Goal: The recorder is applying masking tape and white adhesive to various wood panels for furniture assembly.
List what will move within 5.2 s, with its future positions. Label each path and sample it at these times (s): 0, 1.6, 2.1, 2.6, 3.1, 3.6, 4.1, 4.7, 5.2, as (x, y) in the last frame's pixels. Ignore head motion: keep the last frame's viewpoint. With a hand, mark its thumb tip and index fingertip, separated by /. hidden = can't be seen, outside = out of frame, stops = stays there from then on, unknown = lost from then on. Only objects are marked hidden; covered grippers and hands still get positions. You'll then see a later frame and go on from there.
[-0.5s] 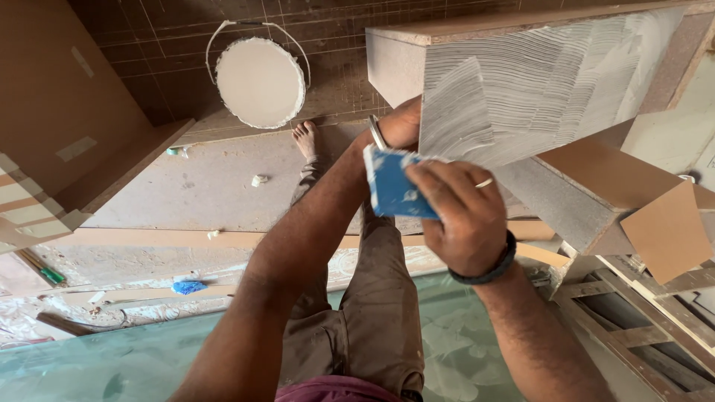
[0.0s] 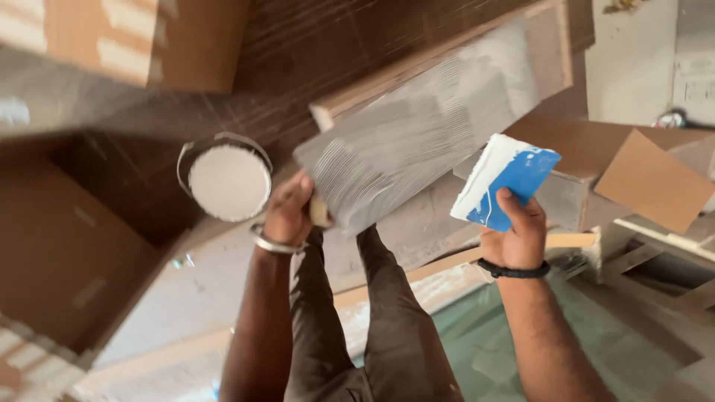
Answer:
blue plastic glue spreader: (505, 182) (556, 157) (559, 147) (485, 146) (288, 191) (265, 125) (276, 154) (278, 156) (264, 152)
masking tape roll with yellow cutter: (321, 210) outside (320, 95) (318, 240) (317, 344) (312, 350) (305, 349) (304, 348) (300, 345)
wooden drawer box with fully glue-coated side: (422, 134) outside outside outside outside stops
left hand: (301, 177)/(320, 177) outside unknown
right hand: (501, 192)/(502, 177) (563, 165)/(563, 144) (566, 156)/(560, 135) (495, 156)/(491, 135) (288, 190)/(295, 189) (282, 135)/(288, 132) (294, 154)/(272, 148) (293, 160)/(279, 150) (272, 159)/(268, 151)

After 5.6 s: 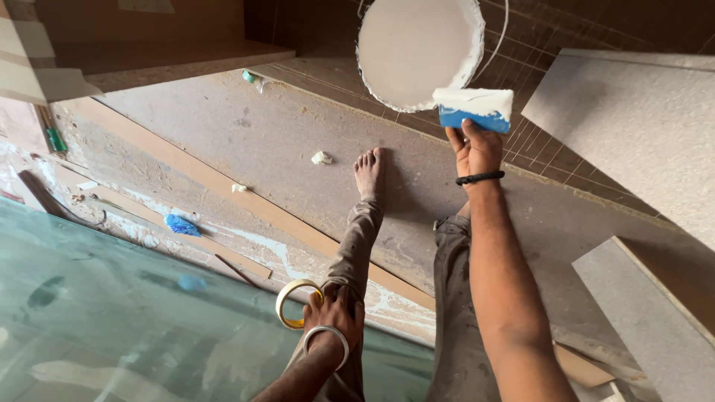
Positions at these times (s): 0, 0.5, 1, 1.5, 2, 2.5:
blue plastic glue spreader: (474, 111) (438, 154) outside outside outside outside
masking tape roll with yellow cutter: (299, 304) (285, 285) (263, 245) (308, 214) (217, 197) (202, 205)
left hand: (358, 306)/(341, 287) (351, 285)/(334, 274) (320, 265)/(304, 239) (356, 246)/(345, 221) (279, 204)/(268, 193) (267, 204)/(259, 199)
right hand: (466, 120)/(470, 108) (440, 176)/(437, 149) outside outside outside (692, 172)/(696, 164)

